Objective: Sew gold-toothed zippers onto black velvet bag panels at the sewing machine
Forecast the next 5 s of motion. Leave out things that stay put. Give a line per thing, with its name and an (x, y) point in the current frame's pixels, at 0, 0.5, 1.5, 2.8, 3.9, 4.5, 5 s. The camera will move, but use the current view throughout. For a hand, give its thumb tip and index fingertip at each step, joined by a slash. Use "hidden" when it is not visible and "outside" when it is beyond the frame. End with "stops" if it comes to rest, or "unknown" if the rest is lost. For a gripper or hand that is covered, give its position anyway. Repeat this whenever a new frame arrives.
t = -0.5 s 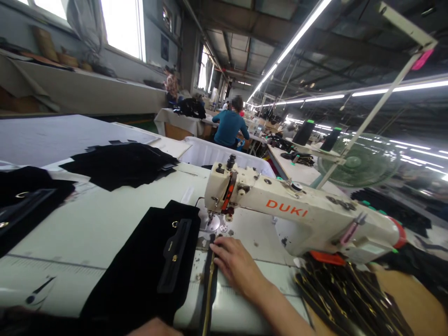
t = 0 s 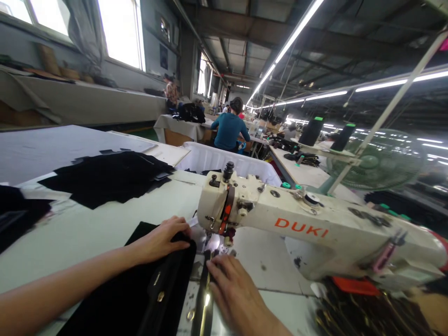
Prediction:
black velvet panel with leather trim and gold hardware: (139, 291) (163, 281) (164, 272) (164, 263) (163, 262) (148, 281) (128, 318)
black zipper with gold teeth: (206, 303) (207, 296) (205, 290) (205, 280) (204, 280) (202, 290) (199, 311)
left hand: (190, 242)/(191, 237) (184, 293)/(199, 258) (191, 287)/(209, 257) (192, 271)/(210, 247) (191, 269)/(210, 248) (193, 269)/(208, 248) outside/(182, 315)
right hand: (213, 285)/(205, 264) (208, 289)/(202, 269) (207, 285)/(205, 266) (210, 269)/(208, 246) (211, 273)/(207, 249) (218, 268)/(208, 248) outside

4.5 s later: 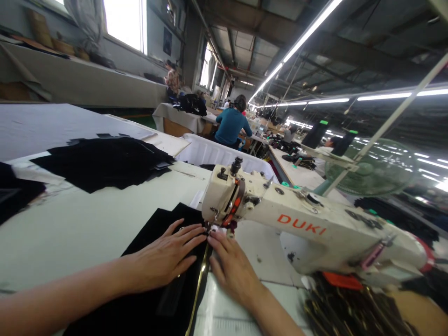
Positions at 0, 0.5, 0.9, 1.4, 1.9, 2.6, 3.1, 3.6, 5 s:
black velvet panel with leather trim and gold hardware: (150, 266) (143, 279) (158, 252) (144, 280) (144, 280) (142, 277) (153, 259) (162, 245) (167, 235)
black zipper with gold teeth: (200, 278) (198, 297) (238, 273) (202, 301) (199, 301) (199, 294) (205, 263) (204, 270) (205, 259)
left hand: (192, 258)/(208, 239) (159, 324)/(182, 300) (172, 277)/(180, 267) outside/(191, 330) outside/(193, 333) outside/(198, 335) unknown
right hand: (216, 259)/(207, 239) outside (260, 289)/(248, 306) outside outside (221, 267)/(203, 248) (224, 252)/(213, 237) (222, 243)/(213, 239) (218, 255)/(208, 241)

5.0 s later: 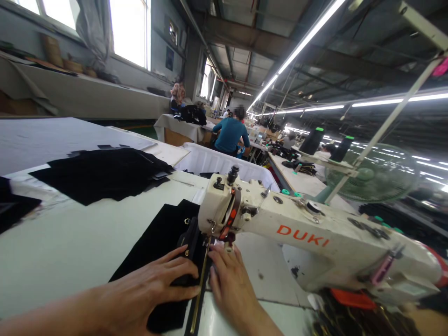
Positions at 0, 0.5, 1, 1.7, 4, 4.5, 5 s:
black velvet panel with leather trim and gold hardware: (162, 250) (173, 231) (174, 227) (174, 218) (246, 303) (246, 320) (241, 327)
black zipper with gold teeth: (202, 275) (205, 255) (207, 251) (207, 248) (197, 304) (192, 309) (195, 307)
black velvet panel with strap: hidden hidden hidden hidden hidden (124, 310) (133, 313)
left hand: outside/(209, 295) (182, 298)/(209, 264) (184, 279)/(209, 259) (188, 285)/(210, 254) unknown
right hand: (216, 270)/(206, 254) (214, 290)/(198, 284) (213, 282)/(199, 264) (217, 279)/(203, 256) (205, 300)/(200, 269) outside/(178, 316) outside

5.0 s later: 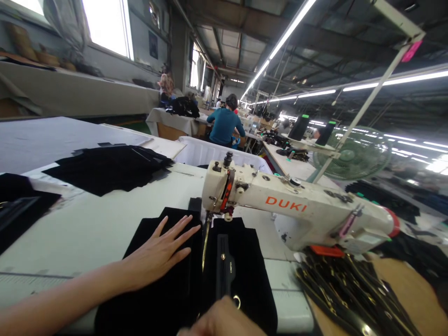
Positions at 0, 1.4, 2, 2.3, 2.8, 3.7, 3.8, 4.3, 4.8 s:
black velvet panel with leather trim and gold hardware: (240, 271) (238, 246) (237, 244) (239, 243) (240, 242) (240, 242) (241, 248) (242, 258) (242, 259)
black zipper with gold teeth: (204, 261) (205, 248) (205, 248) (207, 245) (208, 245) (208, 245) (208, 251) (208, 254) (208, 255)
black velvet panel with strap: (158, 269) (169, 245) (168, 246) (173, 240) (174, 240) (176, 240) (173, 245) (164, 257) (163, 257)
left hand: (188, 250)/(200, 228) (183, 264)/(206, 236) (182, 266)/(206, 237) (191, 256)/(210, 228) (192, 251)/(212, 225) (194, 249)/(213, 224) (195, 248)/(212, 223) (179, 304)/(200, 275) (176, 276)/(193, 260)
right hand: (177, 323)/outside (210, 246)/(206, 235) (210, 245)/(206, 235) (215, 237)/(209, 228) (215, 236)/(209, 226) (218, 235)/(210, 225) (217, 235)/(210, 224) (195, 330)/(205, 274) (221, 283)/(207, 278)

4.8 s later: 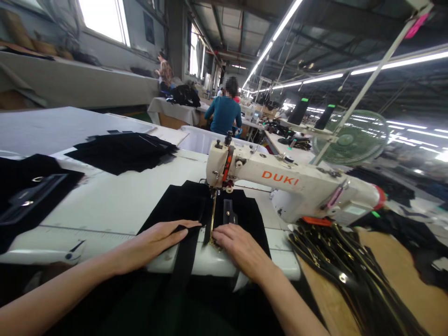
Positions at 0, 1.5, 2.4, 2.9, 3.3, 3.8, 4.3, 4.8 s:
black velvet panel with leather trim and gold hardware: (242, 222) (240, 225) (240, 224) (240, 226) (240, 214) (239, 203) stops
black zipper with gold teeth: (213, 218) (212, 221) (212, 219) (212, 217) (213, 206) (214, 196) stops
black velvet panel with strap: (176, 217) (175, 222) (171, 221) (173, 223) (179, 209) (184, 195) (186, 189) (186, 188)
left hand: (188, 230)/(200, 222) (181, 261)/(210, 247) (174, 264)/(207, 247) (178, 262)/(210, 244) unknown
right hand: (224, 239)/(212, 235) (217, 256)/(208, 238) (211, 246)/(207, 248) (213, 241)/(206, 248) (212, 225)/(208, 231) (215, 212)/(210, 213) (216, 206)/(212, 202) (216, 204)/(213, 202)

